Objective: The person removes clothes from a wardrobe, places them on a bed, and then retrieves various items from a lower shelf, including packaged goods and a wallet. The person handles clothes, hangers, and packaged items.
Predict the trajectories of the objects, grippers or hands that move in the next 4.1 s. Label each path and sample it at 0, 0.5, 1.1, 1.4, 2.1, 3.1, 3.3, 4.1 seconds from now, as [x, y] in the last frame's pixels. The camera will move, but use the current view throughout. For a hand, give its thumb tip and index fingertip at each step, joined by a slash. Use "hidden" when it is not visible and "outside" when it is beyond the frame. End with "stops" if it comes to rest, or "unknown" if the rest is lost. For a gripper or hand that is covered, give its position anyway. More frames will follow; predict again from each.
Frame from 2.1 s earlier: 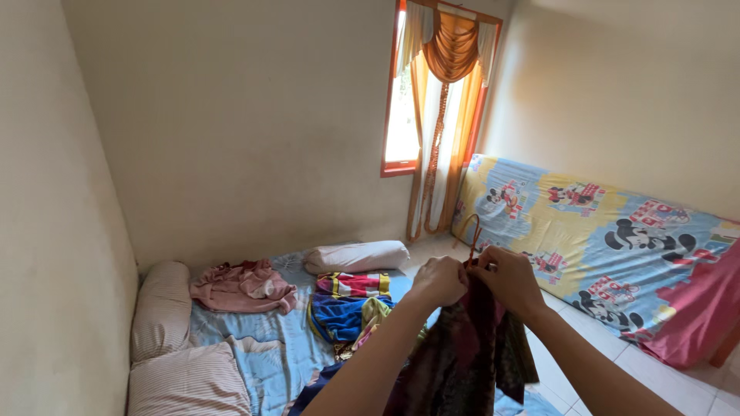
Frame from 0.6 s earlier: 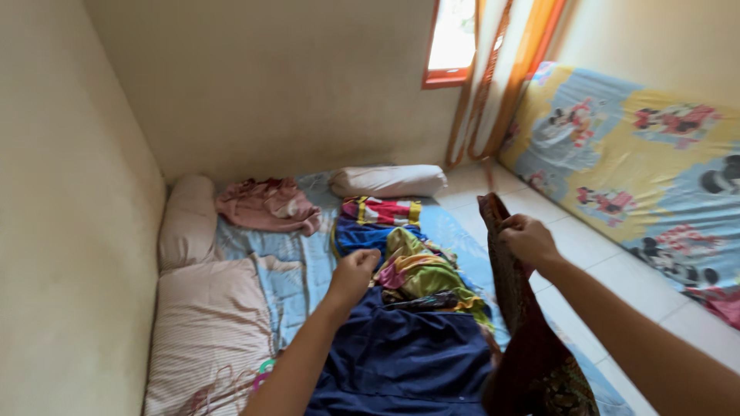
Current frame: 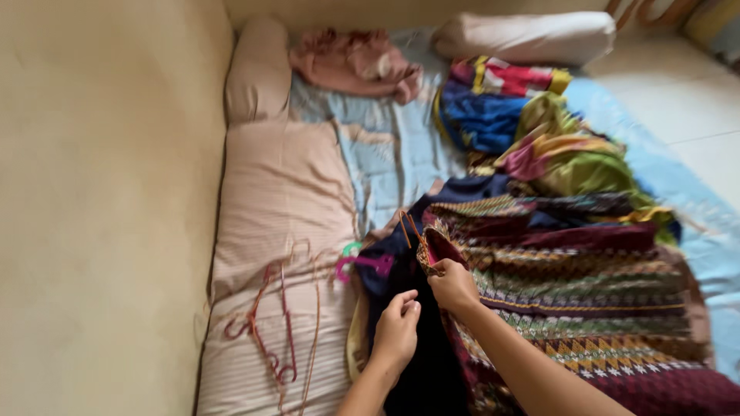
maroon patterned garment on hanger: [572, 310] [556, 313] [657, 369] stops
left hand: [414, 305]/[413, 297] [395, 297]/[405, 299] outside unknown
right hand: [432, 278]/[435, 271] [391, 283]/[382, 272] outside unknown

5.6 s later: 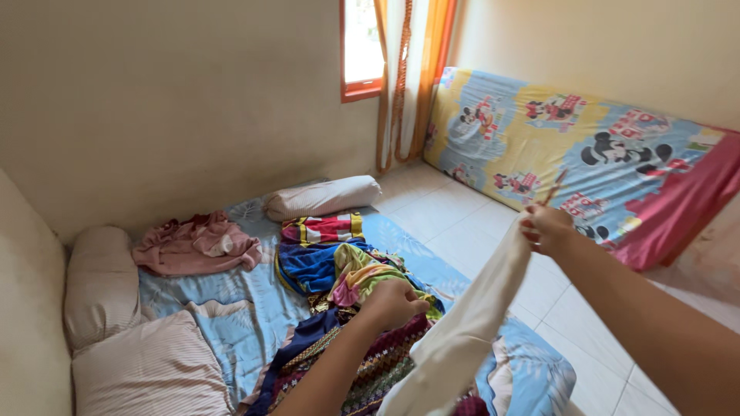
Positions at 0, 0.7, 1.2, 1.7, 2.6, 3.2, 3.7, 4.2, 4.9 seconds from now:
white blazer on orange hanger: [460, 335] [452, 312] [339, 369] [348, 394] [364, 389] [372, 387] [376, 387] [363, 374] [363, 374]
left hand: [427, 306]/[413, 308] [361, 289]/[361, 306] outside outside outside outside outside [366, 396]/[366, 397] [450, 281]/[444, 280]
right hand: [532, 205]/[525, 210] [404, 234]/[402, 237] [273, 390]/[272, 391] [308, 397]/[304, 396] [469, 406]/[473, 402] [498, 408]/[507, 413] outside [451, 391]/[444, 381] [451, 295]/[446, 286]

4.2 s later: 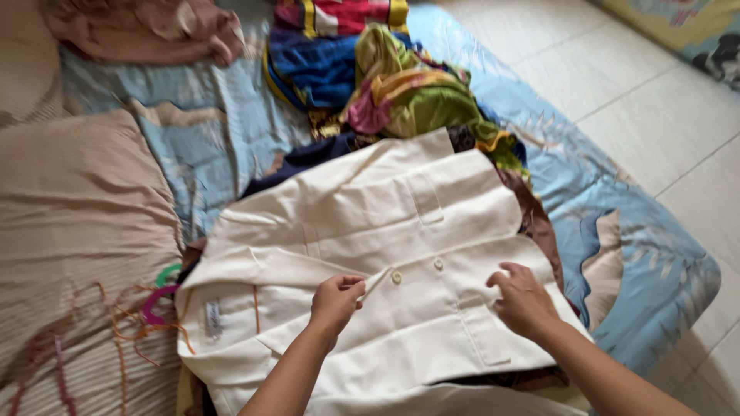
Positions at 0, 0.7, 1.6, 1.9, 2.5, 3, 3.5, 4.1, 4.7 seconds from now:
right hand: [500, 302]/[492, 285] outside unknown

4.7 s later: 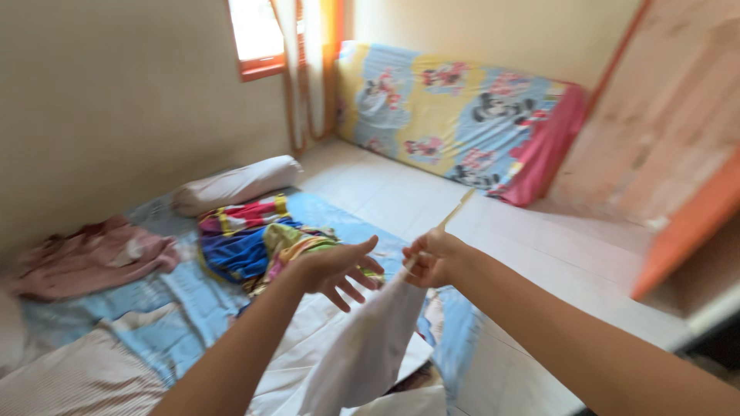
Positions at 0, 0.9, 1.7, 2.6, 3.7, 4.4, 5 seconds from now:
white skirt on cream hanger: [368, 347] [406, 298] [344, 340] [372, 334] stops
left hand: [375, 240]/[379, 273] [329, 281]/[341, 295] [275, 391]/[285, 395] [474, 240]/[467, 246] outside outside outside
right hand: [410, 250]/[408, 248] [369, 284]/[368, 282] [285, 390]/[277, 390] [479, 239]/[472, 246] outside outside outside

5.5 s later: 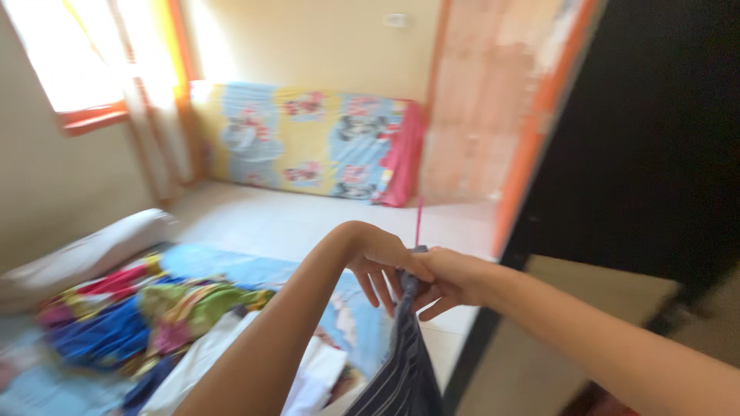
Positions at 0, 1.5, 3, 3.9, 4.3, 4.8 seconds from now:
blue striped shirt on pink hanger: [399, 367] [322, 278] [265, 360] [265, 360] hidden hidden
left hand: [430, 280]/[415, 293] [222, 248]/[220, 250] [217, 377]/[218, 375] [602, 411]/[596, 412] [674, 408]/[670, 411] outside
right hand: [405, 261]/[401, 281] [274, 205]/[278, 208] [218, 389]/[213, 389] [590, 414]/outside outside outside

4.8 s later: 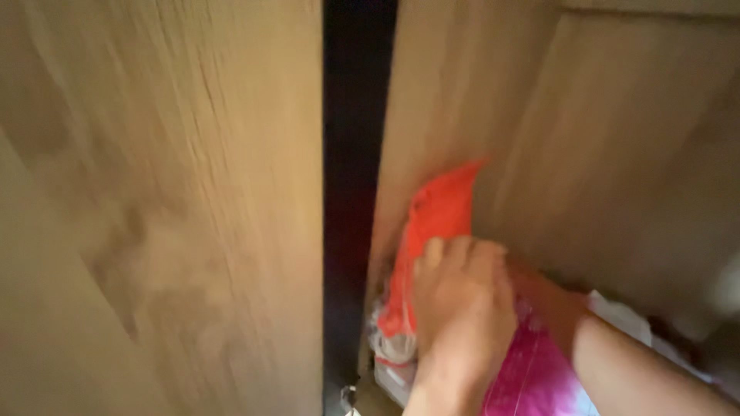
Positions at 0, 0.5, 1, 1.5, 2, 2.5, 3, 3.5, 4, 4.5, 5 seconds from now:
pink and white plastic pouch: [543, 376] [543, 376] [542, 393] [510, 382] [609, 318] [670, 347] outside [504, 377] [507, 407] [506, 400] [541, 388]
pink and white Super Soft pouch: hidden outside outside outside outside outside outside [533, 393] hidden hidden hidden
left hand: [493, 271]/[499, 265] [466, 353]/[456, 340] [490, 336]/[480, 315] [459, 325]/[475, 306] [502, 407]/[476, 355] outside/[552, 401] [471, 332]/[488, 332] [441, 343]/[460, 348] [440, 338]/[448, 341] [456, 342]/[459, 337] [460, 338]/[460, 334]
right hand: [484, 281]/[490, 288] [531, 309]/[541, 309] [579, 356]/[606, 350] [563, 309]/[551, 283] [666, 267]/[668, 224] [702, 290]/[701, 235] outside [575, 337]/[570, 324] [562, 354]/[580, 364] [567, 337]/[567, 341] [590, 309]/[586, 299]

